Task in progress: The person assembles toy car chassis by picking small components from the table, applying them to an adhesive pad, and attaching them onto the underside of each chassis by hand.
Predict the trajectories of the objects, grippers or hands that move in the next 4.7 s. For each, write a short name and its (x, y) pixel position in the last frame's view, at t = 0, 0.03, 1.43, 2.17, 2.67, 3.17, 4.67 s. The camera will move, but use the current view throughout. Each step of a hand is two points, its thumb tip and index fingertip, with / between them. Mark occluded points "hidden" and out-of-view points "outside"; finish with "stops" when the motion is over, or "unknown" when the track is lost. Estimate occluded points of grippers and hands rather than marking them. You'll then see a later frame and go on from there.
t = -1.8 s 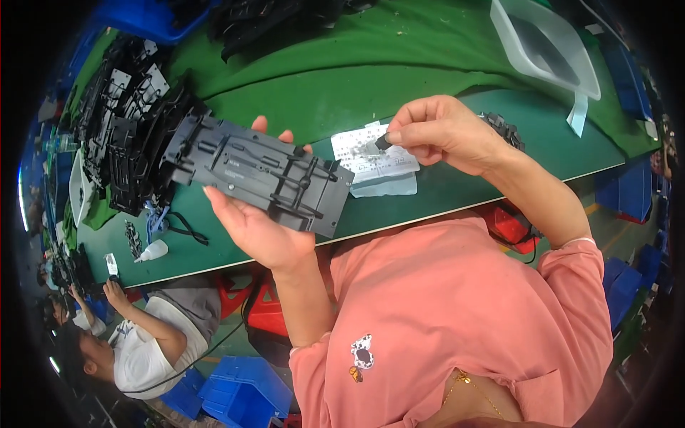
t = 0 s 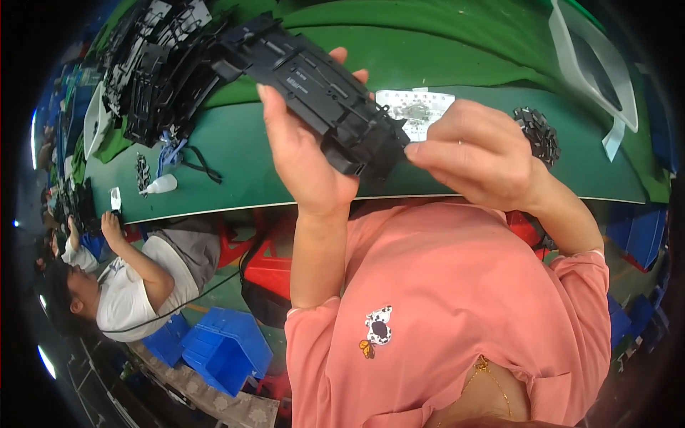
black toy car chassis: (316, 94) (316, 95) (261, 96) (279, 74) (277, 59) (112, 40) hidden
small black plastic component: (407, 151) (403, 157) (376, 173) hidden hidden hidden hidden
left hand: (254, 94)/(304, 53) (256, 93)/(306, 52) (244, 157)/(263, 49) (214, 91)/(264, 26) (221, 64)/(266, 26) (89, 73)/(93, 60) outside
right hand: (433, 153)/(422, 143) (429, 160)/(419, 150) (394, 173)/(392, 190) (484, 165)/(479, 168) (488, 169)/(493, 169) stops

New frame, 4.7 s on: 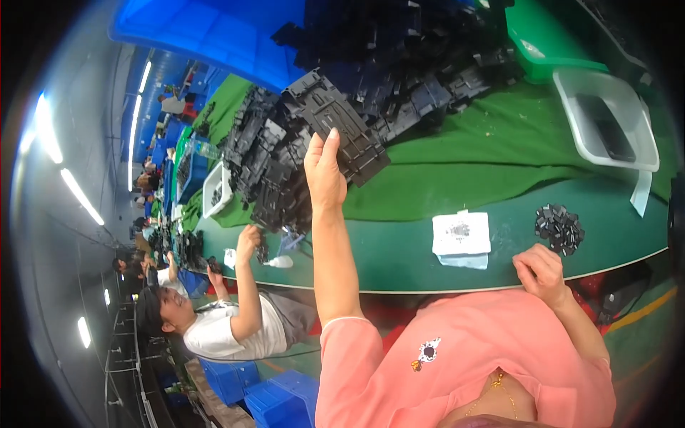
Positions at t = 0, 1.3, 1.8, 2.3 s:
black toy car chassis: (336, 124) (393, 238) (397, 237) (385, 244)
small black plastic component: hidden hidden (559, 204) (511, 229)
left hand: (331, 132)/(336, 120) (351, 241)/(382, 202) (356, 243)/(387, 205) (341, 255)/(372, 214)
right hand: (518, 262)/(521, 261) (566, 204)/(565, 198) (565, 210)/(564, 204) (519, 229)/(514, 226)

